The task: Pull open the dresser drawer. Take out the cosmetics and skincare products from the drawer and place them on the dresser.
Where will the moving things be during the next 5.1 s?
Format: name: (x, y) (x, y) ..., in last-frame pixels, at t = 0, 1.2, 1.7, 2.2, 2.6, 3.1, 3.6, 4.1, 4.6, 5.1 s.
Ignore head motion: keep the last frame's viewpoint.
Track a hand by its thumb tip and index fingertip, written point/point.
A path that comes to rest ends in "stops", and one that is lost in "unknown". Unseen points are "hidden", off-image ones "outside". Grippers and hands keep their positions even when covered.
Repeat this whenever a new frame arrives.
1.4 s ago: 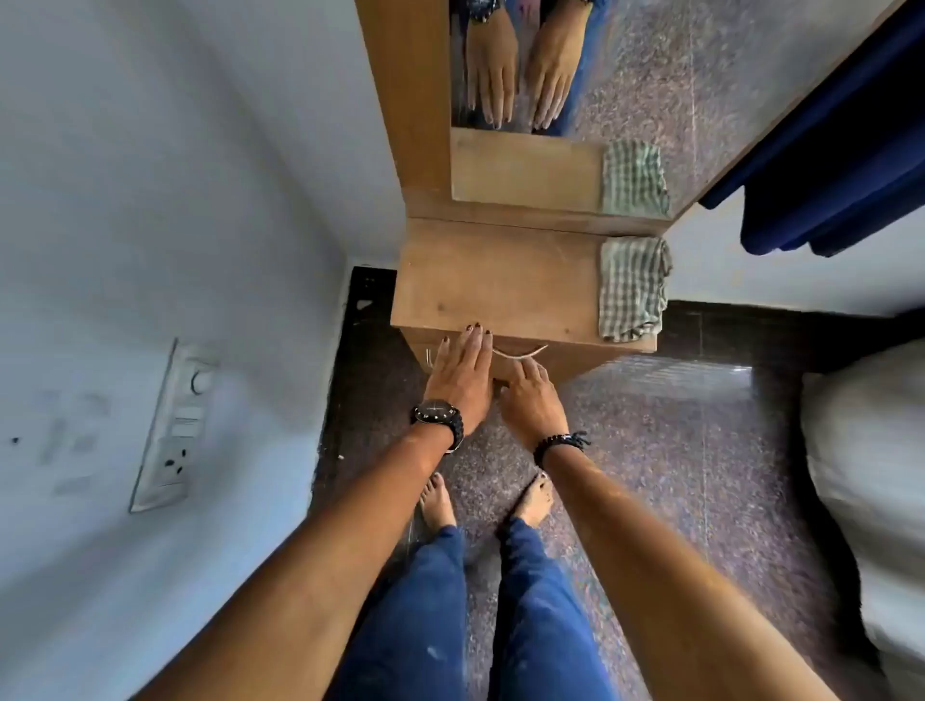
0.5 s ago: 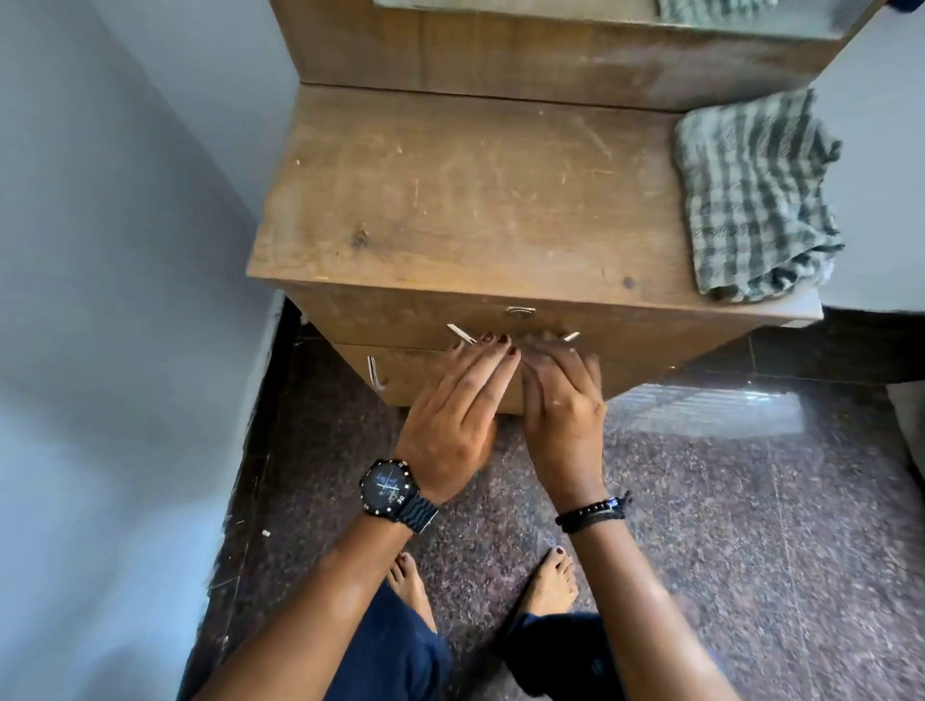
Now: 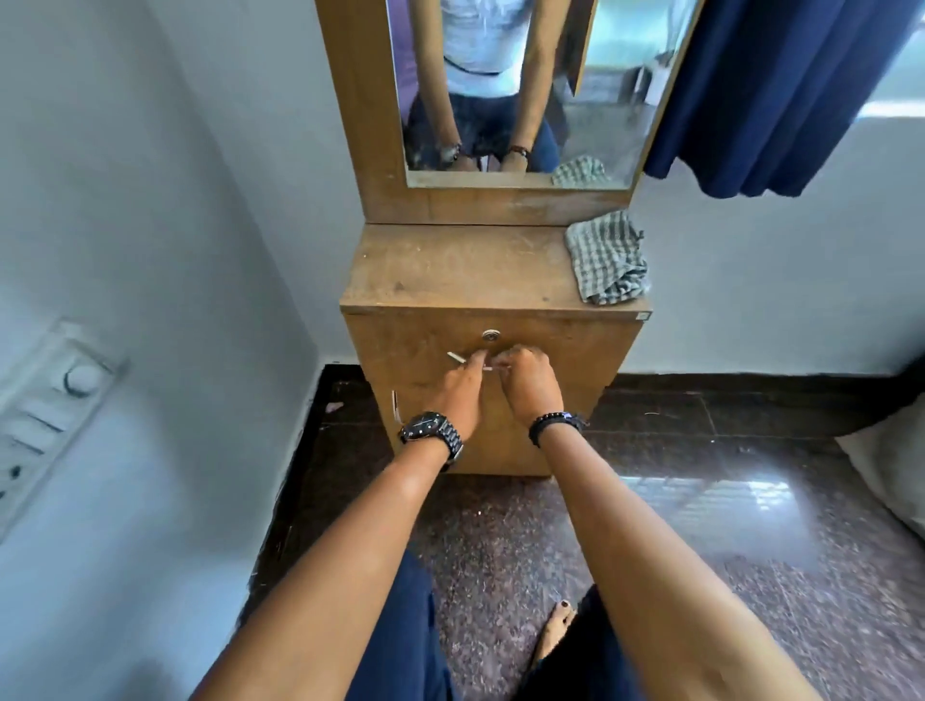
wooden drawer with metal handle: (491, 347) (495, 452) stops
square nail polish with black cap: hidden hidden (488, 372) (488, 372) (493, 368) (491, 359) (384, 231) (392, 199) stops
dark nail polish with gold cap: hidden hidden (515, 419) (508, 422) (515, 417) (523, 386) (448, 246) (419, 211) (416, 202) (416, 202)
left hand: (462, 387)/(485, 346) (447, 400)/(451, 372) (443, 455)/(449, 419) (481, 414)/(482, 376) (488, 390)/(487, 365) (478, 359)/(478, 340) (390, 232)/(388, 203) (398, 205)/(393, 185) (406, 226)/(393, 202) (460, 378)/(469, 360)
right hand: (507, 369)/(493, 367) (526, 394)/(511, 390) (530, 456)/(521, 437) (530, 438)/(522, 419) (540, 412)/(522, 396) (514, 389)/(519, 379) (452, 248)/(457, 233) (421, 215)/(427, 189) (440, 230)/(451, 208) (505, 374)/(500, 362)

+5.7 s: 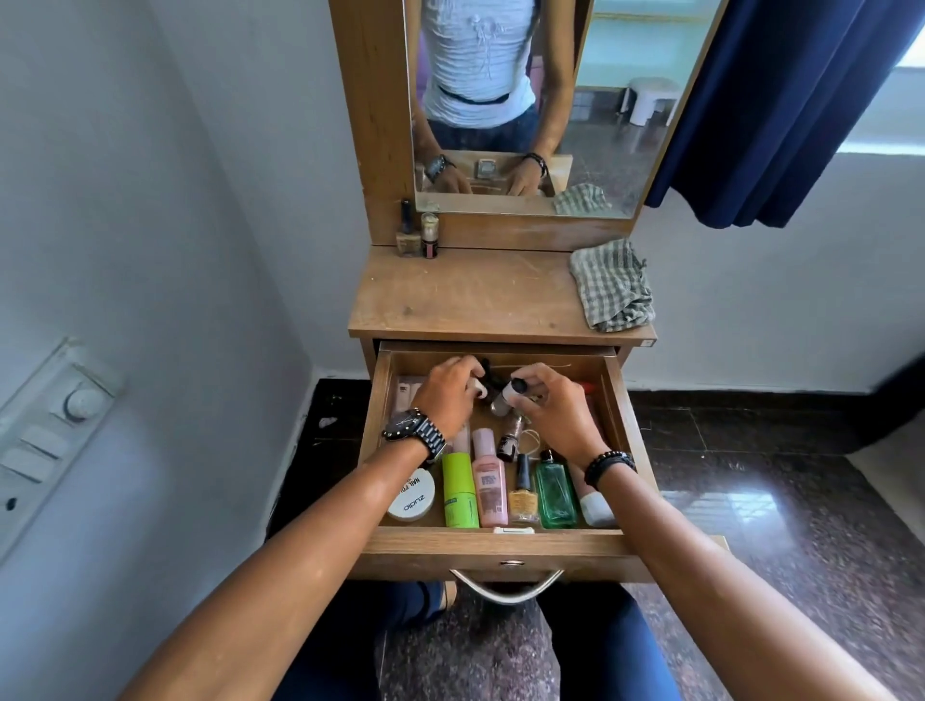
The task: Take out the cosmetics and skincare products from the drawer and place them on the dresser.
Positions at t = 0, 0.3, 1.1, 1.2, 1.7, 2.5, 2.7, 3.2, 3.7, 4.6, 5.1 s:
dark nail polish with pale pink cap: (481, 389) (446, 337) (408, 238) stops
grey nail polish with silver cap: (507, 396) (492, 354) (433, 245) stops
small black bottle with white label: (486, 370) (486, 370) (486, 370) (486, 370) (486, 370) (479, 382) (476, 375) (431, 303) (410, 255) stops
green nail polish with black cap: (525, 403) (525, 403) (525, 403) (525, 403) (525, 403) (516, 400) (524, 400) (491, 312) (439, 257) stops
left hand: (470, 384)/(479, 372) (442, 325)/(443, 305) (405, 220)/(393, 209) (407, 225)/(389, 207) (452, 306)/(436, 300) (492, 385)/(485, 373) (491, 382)/(482, 373) (437, 304)/(426, 296) (410, 253)/(403, 248) (482, 400)/(482, 386) (505, 387)/(518, 371)
right hand: (510, 396)/(512, 379) (496, 350)/(499, 334) (435, 238)/(449, 218) (435, 241)/(450, 219) (473, 320)/(482, 312) (513, 407)/(521, 392) (519, 406)/(519, 397) (482, 302)/(489, 299) (436, 247)/(444, 260) (520, 381)/(510, 379) (561, 395)/(542, 397)

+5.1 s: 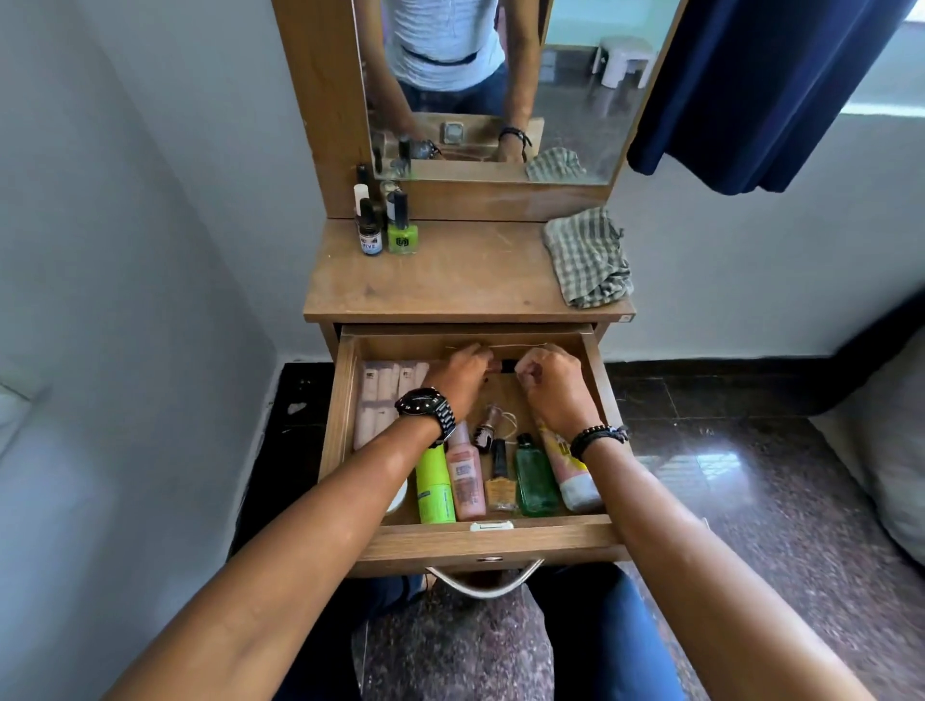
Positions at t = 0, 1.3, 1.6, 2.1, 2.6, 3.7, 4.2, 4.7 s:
small peach lip gloss with black cap: (499, 366) (497, 367) (492, 378) (433, 331) (377, 261) (369, 268) stops
pink and orange lip balm tube: hidden (543, 365) (537, 375) (492, 345) (428, 268) stops
nail polish with clear beige cap: (487, 429) (487, 429) (487, 429) (487, 429) (487, 429) (487, 429) (487, 429) (460, 392)
left hand: (478, 368)/(491, 351) (469, 379)/(486, 363) (468, 380)/(478, 374) (425, 341)/(424, 334) (365, 267)/(370, 263) (459, 401)/(463, 386) (453, 425)/(474, 420) (468, 400)/(452, 393)
right hand: (537, 374)/(517, 378) (522, 373)/(537, 371) (522, 376)/(534, 372) (490, 349)/(491, 337) (446, 275)/(435, 272) (489, 383)/(481, 380) (496, 410)/(477, 415) (516, 411)/(483, 379)

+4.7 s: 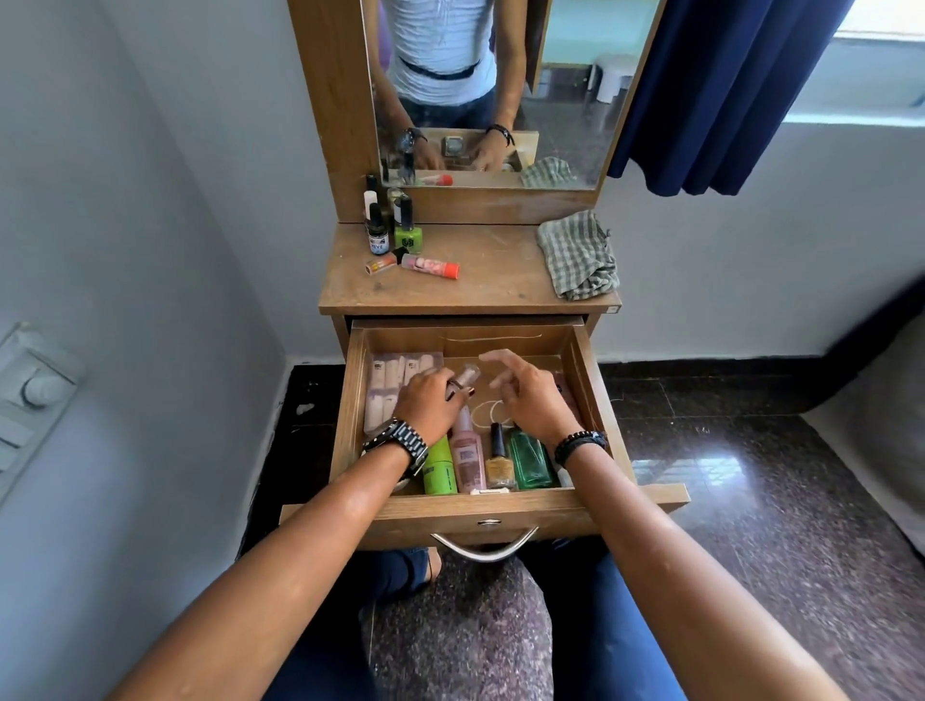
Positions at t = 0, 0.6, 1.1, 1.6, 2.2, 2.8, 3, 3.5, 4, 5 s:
nail polish with clear beige cap: (461, 380) (452, 366) (426, 325) (377, 251) (384, 256) stops
yellow nail polish with black cap: (499, 463) (496, 452) (464, 352) (410, 258) stops
lime green cylindrical bottle: (438, 465) (438, 465) (438, 465) (438, 465) (438, 465) (438, 465) (438, 465) (438, 453) (439, 451) (336, 269)
pink bottle with pale cap: (467, 454) (467, 454) (467, 454) (467, 454) (467, 454) (467, 454) (469, 449) (473, 442) (485, 427) (449, 343)
left hand: (468, 385)/(454, 380) (456, 373)/(440, 361) (438, 336)/(426, 324) (387, 263)/(374, 265) (395, 273)/(374, 252) (434, 403)/(435, 393) (440, 415)/(435, 409) (449, 447)/(438, 422) (449, 449)/(436, 414) (346, 253)/(318, 245)
right hand: (513, 395)/(482, 365) (480, 413)/(484, 403) (465, 321)/(471, 325) (408, 230)/(412, 234) (420, 249)/(429, 231) (458, 415)/(459, 404) (454, 437)/(466, 424) (476, 458)/(467, 403) (487, 437)/(491, 380) (455, 342)/(462, 328)

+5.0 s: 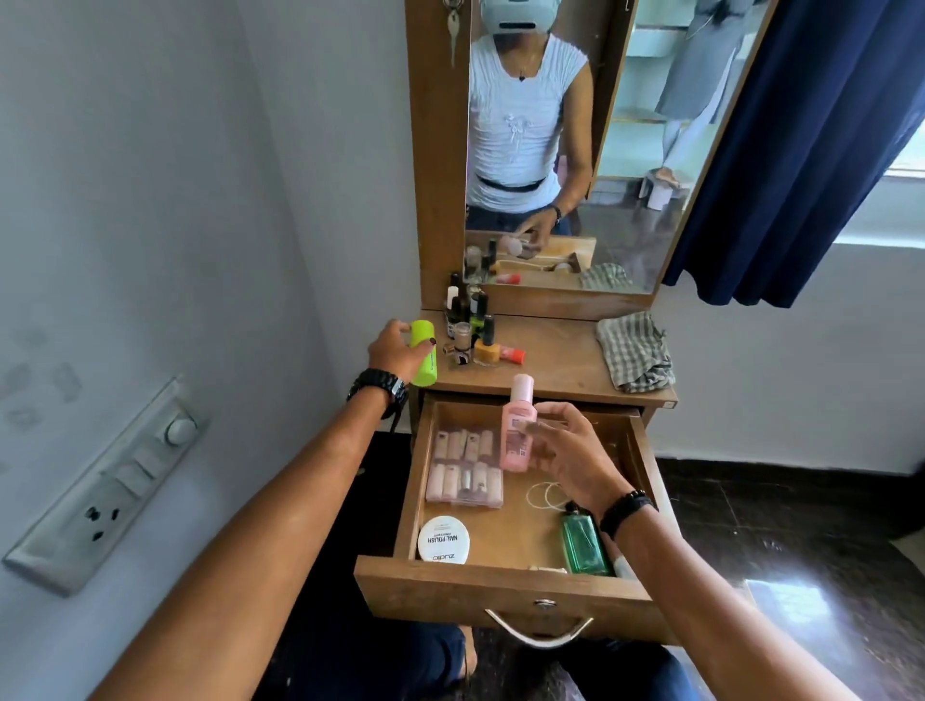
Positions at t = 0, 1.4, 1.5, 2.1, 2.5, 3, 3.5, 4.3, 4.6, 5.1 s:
lime green cylindrical bottle: (423, 353) (428, 337) (429, 337) (432, 313) stops
pink bottle with pale cap: (517, 425) (513, 329) stops
round white jar: (444, 541) (444, 541) (444, 541) (444, 541) (444, 541) (444, 541) (446, 538) (542, 367) stops
left hand: (432, 339)/(409, 330) (437, 335)/(410, 327) (444, 332)/(409, 326) (442, 323)/(421, 309) (439, 340)/(412, 321) (446, 487)/(442, 456) (446, 476)/(444, 455) (517, 387)/(528, 360) (527, 433)/(540, 421) (558, 521)/(568, 525)
right hand: (521, 425)/(529, 413) (514, 324)/(517, 323) (517, 322)/(519, 322) (548, 344)/(552, 337) (535, 385)/(536, 380) (474, 527)/(473, 520) (450, 535)/(455, 510) (547, 369)/(554, 362) (567, 412)/(566, 411) (593, 523)/(567, 502)

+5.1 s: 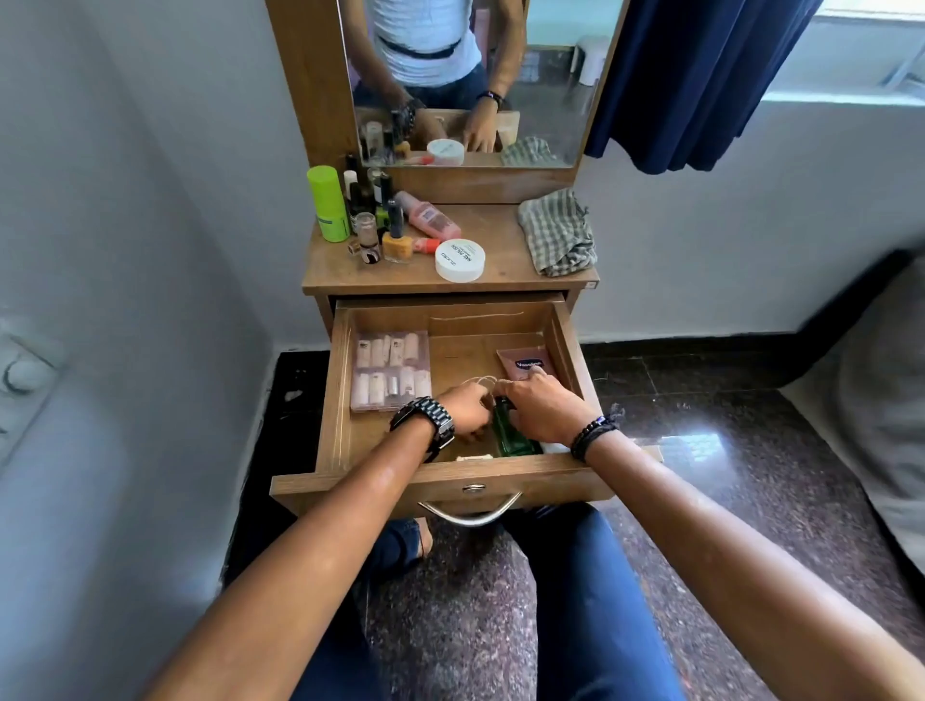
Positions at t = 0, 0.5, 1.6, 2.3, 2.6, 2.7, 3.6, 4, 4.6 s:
clear green bottle with black cap: (512, 429) (512, 427) (468, 362) (412, 334) (338, 286) (323, 266) (319, 237) stops
pink Vaseline lotion tube: (538, 393) (538, 393) (525, 395) (500, 347) (458, 339) (450, 335) (462, 304) (469, 264) (438, 224)
left hand: (487, 411)/(497, 413) (504, 413)/(502, 399) (475, 362)/(455, 353) (423, 331)/(409, 330) (348, 287)/(333, 288) (335, 267)/(312, 265) (344, 279)/(321, 271) (448, 268)/(447, 270) (435, 263)/(431, 254)
right hand: (521, 407)/(496, 392) (502, 412)/(493, 391) (521, 408)/(525, 370) (494, 372)/(514, 326) (462, 375)/(474, 323) (456, 373)/(468, 320) (451, 348)/(481, 290) (453, 299)/(479, 241) (425, 241)/(446, 212)

